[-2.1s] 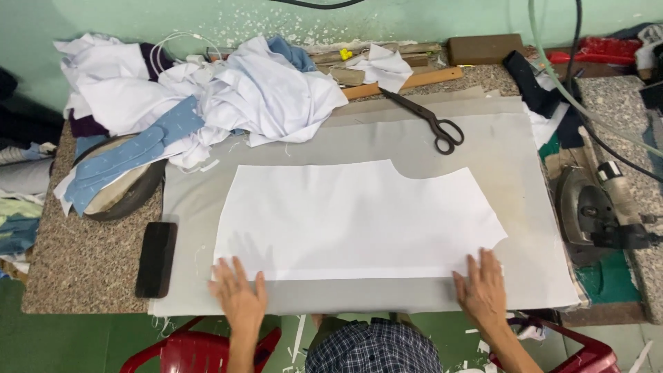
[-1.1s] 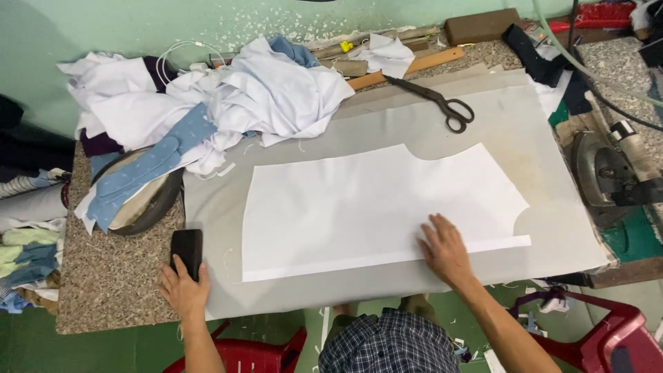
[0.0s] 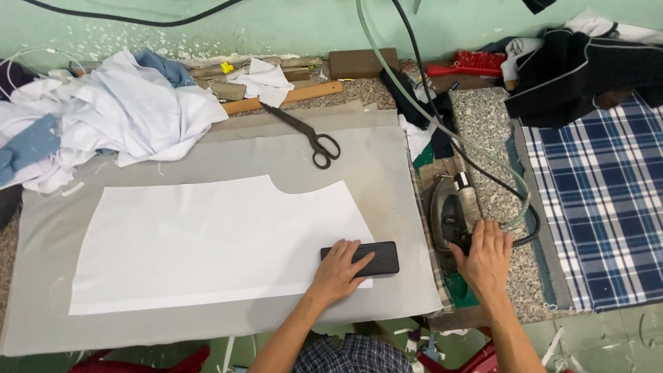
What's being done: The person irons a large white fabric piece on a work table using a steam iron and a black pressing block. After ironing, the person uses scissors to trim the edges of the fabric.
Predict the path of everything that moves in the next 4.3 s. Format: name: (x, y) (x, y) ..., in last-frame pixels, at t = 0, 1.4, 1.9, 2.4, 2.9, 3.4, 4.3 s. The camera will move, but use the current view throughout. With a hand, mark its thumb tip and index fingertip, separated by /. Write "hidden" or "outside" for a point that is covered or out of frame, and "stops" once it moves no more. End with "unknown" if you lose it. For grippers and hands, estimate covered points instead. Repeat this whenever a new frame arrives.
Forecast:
black pressing block: (360, 259) (60, 309) (70, 275) (75, 263) (90, 241) (172, 228) (303, 177)
steam iron: (457, 223) (157, 263) (124, 222) (127, 196) (176, 213) (296, 228) (401, 202)
left hand: (362, 278)/(372, 255) (75, 323)/(66, 299) (77, 283)/(89, 267) (93, 274)/(92, 250) (109, 252)/(101, 228) (183, 245)/(184, 222) (308, 193)/(318, 175)
right hand: (450, 242)/(478, 220) (104, 283)/(114, 260) (68, 240)/(89, 216) (72, 202)/(98, 187) (132, 190)/(159, 197) (271, 201)/(293, 213) (386, 180)/(406, 186)

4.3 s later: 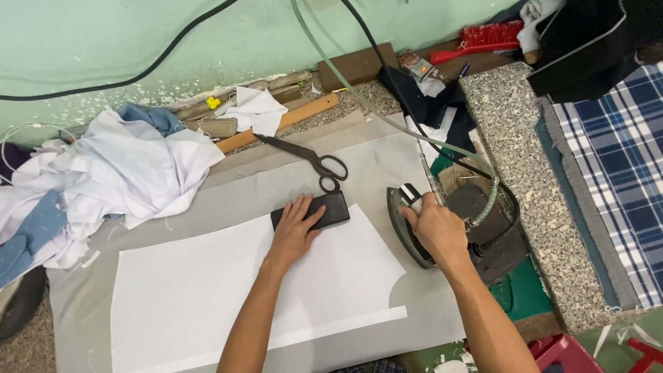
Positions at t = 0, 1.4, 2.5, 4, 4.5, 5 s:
black pressing block: (311, 213) (369, 311) hidden hidden (254, 323) (202, 345)
steam iron: (423, 226) (395, 242) (178, 368) outside outside outside
left hand: (320, 230)/(327, 208) (316, 321)/(300, 297) outside unknown
right hand: (401, 210)/(425, 210) (371, 243)/(372, 208) outside/(164, 355) outside outside outside

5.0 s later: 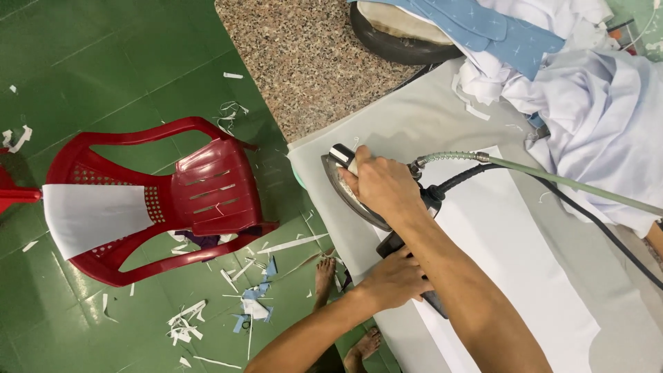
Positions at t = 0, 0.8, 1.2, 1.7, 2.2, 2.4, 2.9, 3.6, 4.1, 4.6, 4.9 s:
black pressing block: (416, 275) (425, 229) (414, 166) (453, 156) (525, 265) (564, 322) outside (471, 243) (377, 196) (409, 188) (422, 178)
steam iron: (373, 189) (365, 156) (522, 115) (527, 286) outside outside outside outside (475, 220) (509, 138) (518, 164)
left hand: (420, 293)/(426, 290) (429, 239)/(443, 226) (426, 188)/(431, 162) (436, 174)/(445, 147) (492, 266)/(510, 244) (526, 320)/(548, 301) outside (461, 250)/(475, 224) (373, 223)/(389, 195) (411, 212)/(429, 187) (421, 204)/(434, 178)
right hand: (340, 171)/(367, 163) (326, 140)/(348, 120) (471, 112)/(503, 104) (517, 258)/(530, 264) outside outside outside outside (443, 203)/(466, 188) (483, 109)/(499, 118) (511, 122)/(522, 143)

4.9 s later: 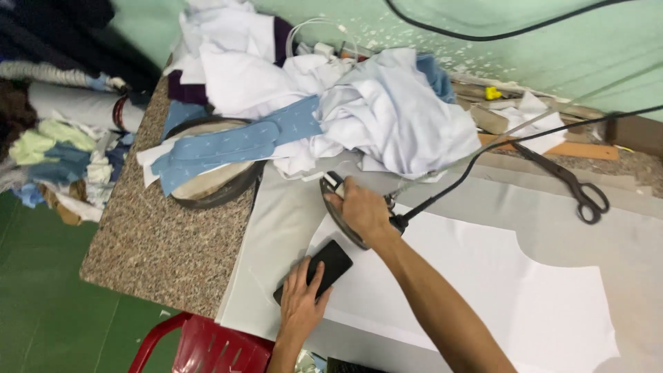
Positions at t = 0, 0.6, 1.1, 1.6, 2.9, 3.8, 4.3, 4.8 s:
black pressing block: (313, 274) (371, 216) (447, 250) (620, 363) (329, 265) (319, 248) (381, 226) (460, 254)
steam iron: (357, 211) (532, 283) (652, 342) outside (490, 272) (370, 187) (492, 237) (634, 322)
left hand: (331, 286)/(322, 263) (378, 222)/(371, 196) (442, 264)/(448, 238) (591, 372)/(613, 355) (338, 259)/(326, 242) (341, 251)/(321, 233) (386, 246)/(388, 219) (454, 272)/(460, 244)
right hand: (326, 196)/(349, 193) (527, 250)/(537, 265) (652, 310)/(659, 328) outside (477, 263)/(477, 237) (340, 180)/(357, 167) (476, 209)/(487, 218) (635, 289)/(637, 301)

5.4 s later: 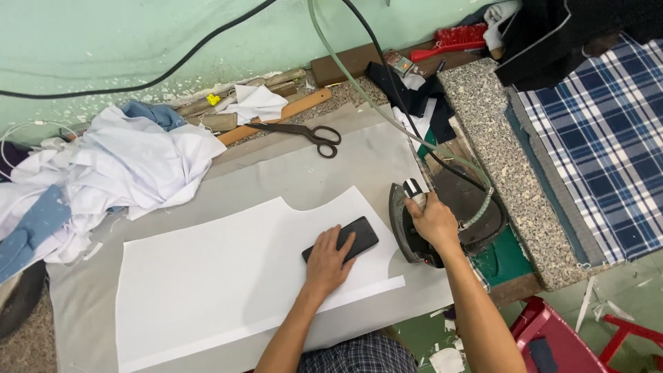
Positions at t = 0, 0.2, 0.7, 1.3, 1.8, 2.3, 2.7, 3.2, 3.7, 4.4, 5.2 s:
black pressing block: (341, 242) (341, 231) (170, 341) outside (189, 360) (197, 356) (197, 356) (197, 356) (197, 356) (202, 341) (273, 320)
steam iron: (422, 223) (422, 223) (355, 241) (201, 341) (287, 323) (325, 307) (324, 309) (350, 298) (376, 294) (367, 293) (395, 287)
left hand: (352, 257)/(353, 233) (354, 242)/(352, 220) (185, 361)/(180, 314) outside/(154, 342) (229, 367)/(214, 353) (419, 294)/(403, 290) (425, 290)/(401, 281) (427, 295)/(409, 284) (353, 349)/(347, 338) (221, 349)/(220, 311) (278, 335)/(278, 297)
right hand: (406, 200)/(427, 202) (407, 201)/(426, 200) (332, 253)/(341, 229) outside/(191, 349) (271, 349)/(275, 329) (303, 333)/(308, 309) (307, 336)/(308, 312) (331, 321)/(338, 297) (356, 314)/(361, 294) (353, 311)/(355, 291) (376, 304)/(385, 285)

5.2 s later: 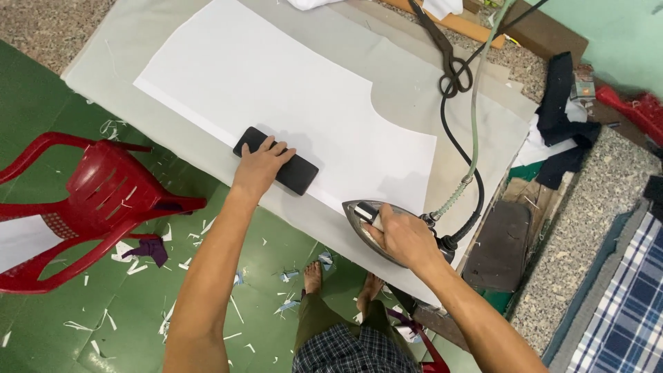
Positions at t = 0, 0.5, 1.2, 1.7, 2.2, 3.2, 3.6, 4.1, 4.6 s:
black pressing block: (276, 161) (275, 159) (276, 161) (340, 194) (383, 226) (249, 89) (262, 95) (351, 141) (431, 187)
steam iron: (394, 232) (406, 248) (412, 252) (425, 258) (447, 269) (351, 154) (396, 167) (454, 204) (526, 248)
left hand: (265, 178)/(292, 153) (265, 177)/(292, 152) (268, 178)/(293, 151) (330, 216)/(349, 196) (374, 248)/(390, 228) (261, 105)/(256, 79) (269, 116)/(270, 88) (344, 165)/(360, 146) (418, 208)/(436, 193)
right hand: (367, 227)/(386, 224) (386, 242)/(404, 238) (383, 248)/(401, 233) (407, 240)/(426, 240) (457, 245)/(472, 256) (335, 129)/(349, 128) (389, 135)/(400, 152) (451, 175)/(460, 191) (539, 222)/(547, 240)

